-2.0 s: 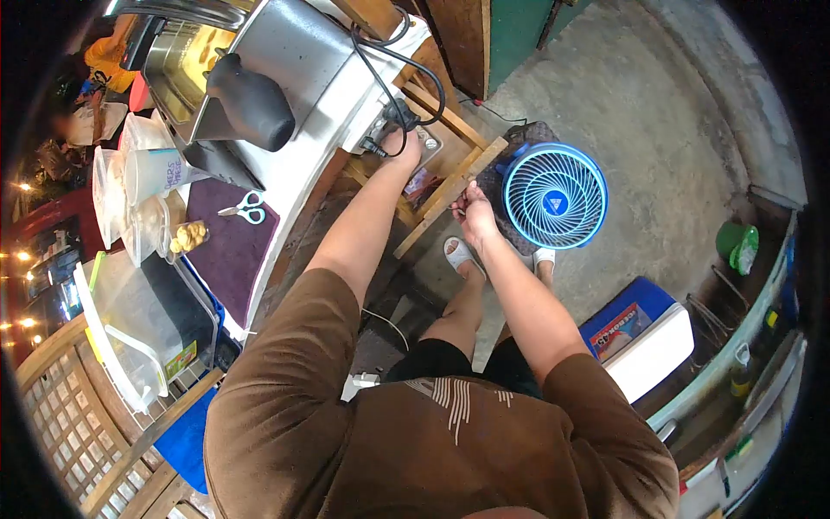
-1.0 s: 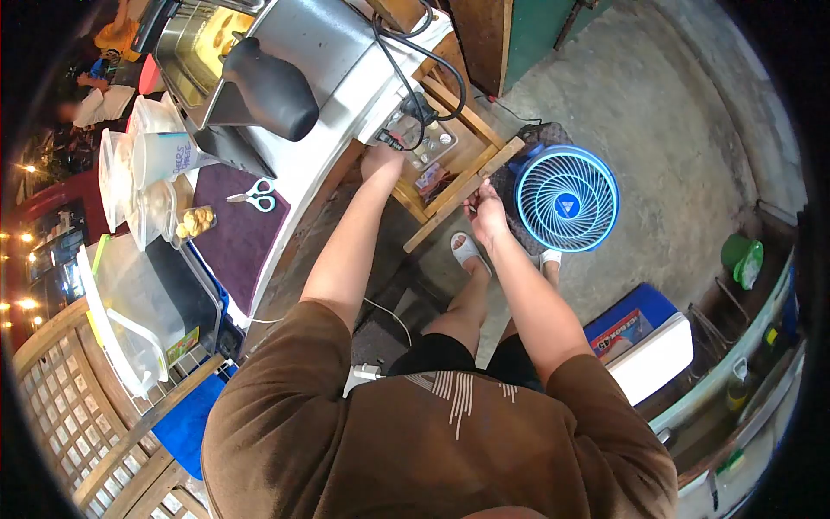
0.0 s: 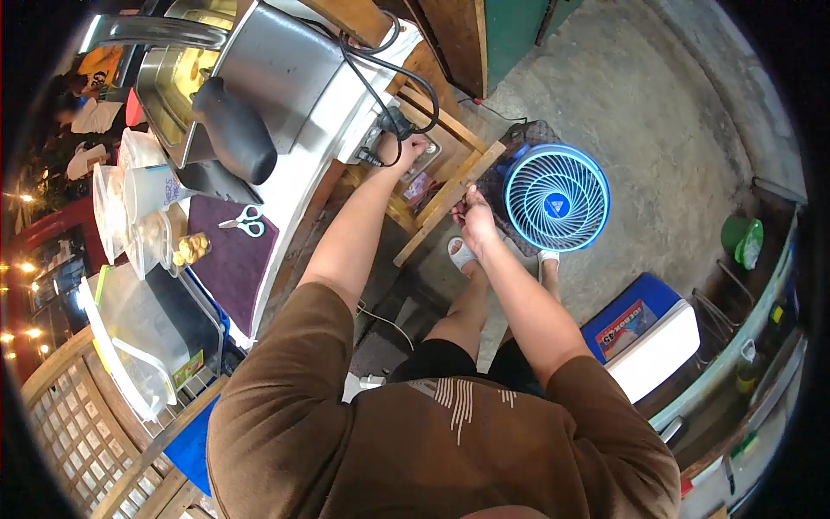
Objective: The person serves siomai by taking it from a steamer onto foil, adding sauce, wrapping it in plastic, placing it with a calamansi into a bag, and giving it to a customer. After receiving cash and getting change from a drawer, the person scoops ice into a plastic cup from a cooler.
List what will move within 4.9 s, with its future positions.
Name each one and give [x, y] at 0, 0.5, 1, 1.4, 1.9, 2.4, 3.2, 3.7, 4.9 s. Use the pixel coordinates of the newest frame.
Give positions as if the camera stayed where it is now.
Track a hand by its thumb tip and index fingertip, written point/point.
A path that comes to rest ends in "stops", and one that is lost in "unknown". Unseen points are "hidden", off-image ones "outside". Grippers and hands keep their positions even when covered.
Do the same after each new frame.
wooden cash drawer: [434, 178] [437, 180] [434, 177] [432, 177] [432, 177] [410, 171] [395, 154] stops
handful of coins: hidden hidden [385, 176] hidden hidden hidden [514, 306] [758, 182] hidden
left hand: [427, 148]/[419, 144] [430, 149]/[423, 147] [381, 151]/[386, 160] [402, 140]/[398, 150] [417, 158]/[413, 152] [334, 262]/[336, 291] [525, 252]/[541, 259] [761, 170]/[762, 170] unknown
right hand: [472, 184]/[461, 194] [473, 184]/[460, 191] [471, 185]/[459, 192] [471, 184]/[460, 191] [471, 185]/[459, 192] [448, 164]/[440, 179] [583, 321]/[579, 314] [768, 284]/[766, 279] unknown

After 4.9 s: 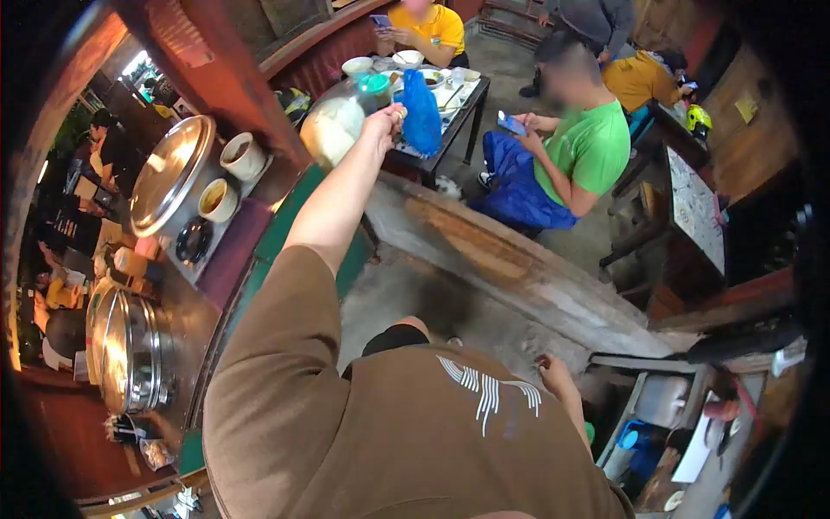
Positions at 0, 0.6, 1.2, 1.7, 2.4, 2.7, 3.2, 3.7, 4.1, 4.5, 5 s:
left hand: [397, 114]/[401, 104] [405, 38]/[405, 37] [429, 40]/[424, 37] [396, 317]/[394, 314] [311, 502]/[312, 498] outside outside outside outside outside unknown
right hand: [540, 371]/[538, 362] [533, 287]/[530, 285] [544, 271]/[544, 269] [511, 266]/[506, 262] [396, 459]/[387, 450] [378, 464]/[373, 455] outside outside outside outside unknown

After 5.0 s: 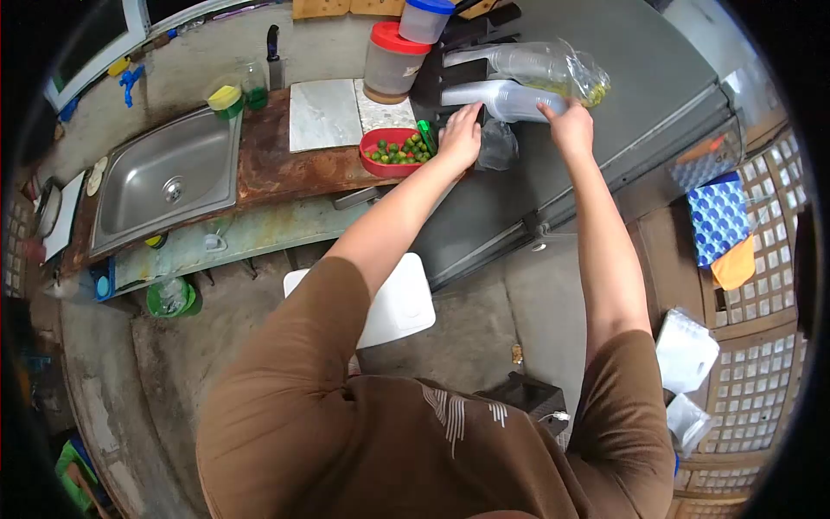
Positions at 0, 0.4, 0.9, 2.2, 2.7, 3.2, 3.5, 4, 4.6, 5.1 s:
clear plastic cup: hidden [457, 96] [428, 256] [313, 377] [314, 379] [308, 386] stops
white plastic ice scoop: hidden hidden hidden [334, 325] [350, 319] [325, 307] [315, 304] [312, 316] [309, 309] [313, 306]
left hand: [485, 126]/[478, 106] [492, 102]/[481, 89] [423, 267]/[430, 247] [330, 378]/[306, 374] [329, 380]/[306, 377] [322, 385]/[301, 384] stops
right hand: [540, 105]/[567, 103] [546, 106]/[573, 105] [445, 306]/[466, 276] [353, 333]/[356, 327] [361, 319]/[365, 317] [337, 310]/[340, 306] [321, 315]/[322, 308] [314, 322]/[317, 323] [308, 325]/[309, 325] [317, 323]/[318, 322]

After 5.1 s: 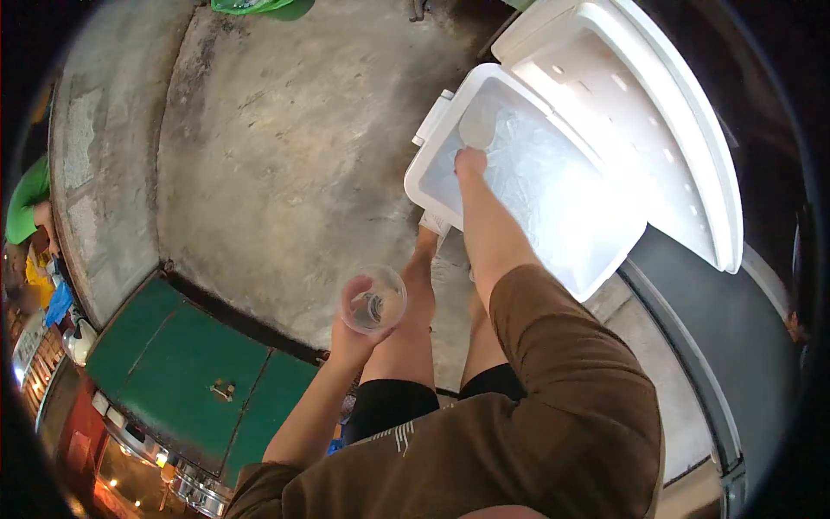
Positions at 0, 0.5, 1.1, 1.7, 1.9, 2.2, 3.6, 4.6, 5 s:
clear plastic cup: [373, 301] [435, 256] [545, 198] [533, 243] [488, 404] outside outside outside outside
white cooler lid: [628, 127] [628, 127] [628, 127] [628, 127] [637, 114] [610, 83] hidden hidden hidden
white plastic ice scoop: [477, 127] [520, 154] [619, 264] [585, 259] [585, 259] hidden hidden hidden hidden
left hand: [398, 323]/[365, 279] [448, 283]/[432, 226] [533, 215]/[551, 166] [532, 279]/[530, 207] [495, 420]/[487, 390] outside outside outside outside
right hand: [461, 154]/[463, 154] [511, 197]/[528, 187] [646, 300]/[650, 281] [601, 290]/[611, 265] [704, 252]/[727, 222] [705, 245]/[718, 217] outside outside outside

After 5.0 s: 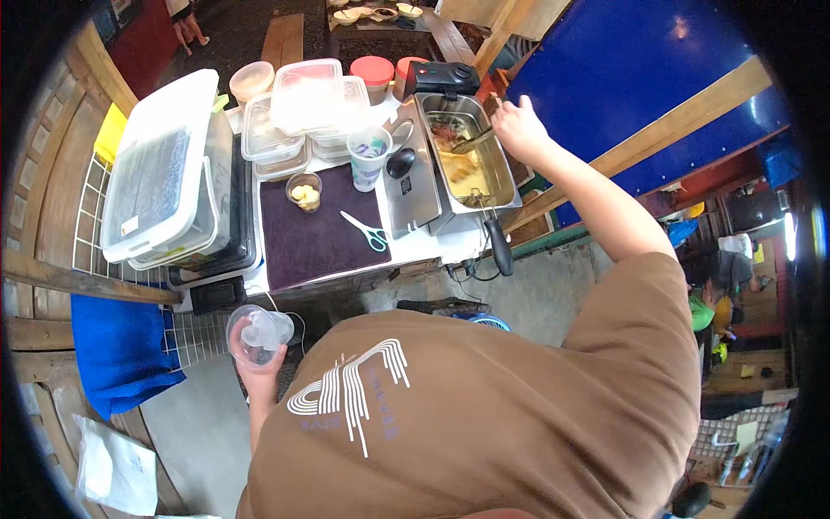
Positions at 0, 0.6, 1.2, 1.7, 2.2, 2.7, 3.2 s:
clear plastic cup: [259, 336] [252, 336] [249, 345] [250, 340] [244, 356] [245, 347] [237, 340]
metal tongs: [475, 140] [474, 126] [477, 144] [474, 168] [454, 122] [479, 163] [468, 126]
left hand: [284, 348]/[243, 319] [280, 349]/[237, 320] [276, 357]/[232, 329] [277, 355]/[232, 324] [273, 369]/[226, 342] [273, 362]/[227, 331] [268, 354]/[220, 323]
right hand: [502, 129]/[504, 127] [502, 116]/[503, 114] [497, 131]/[498, 130] [499, 154]/[500, 151] [477, 111]/[480, 109] [506, 149]/[508, 146] [496, 115]/[497, 112]

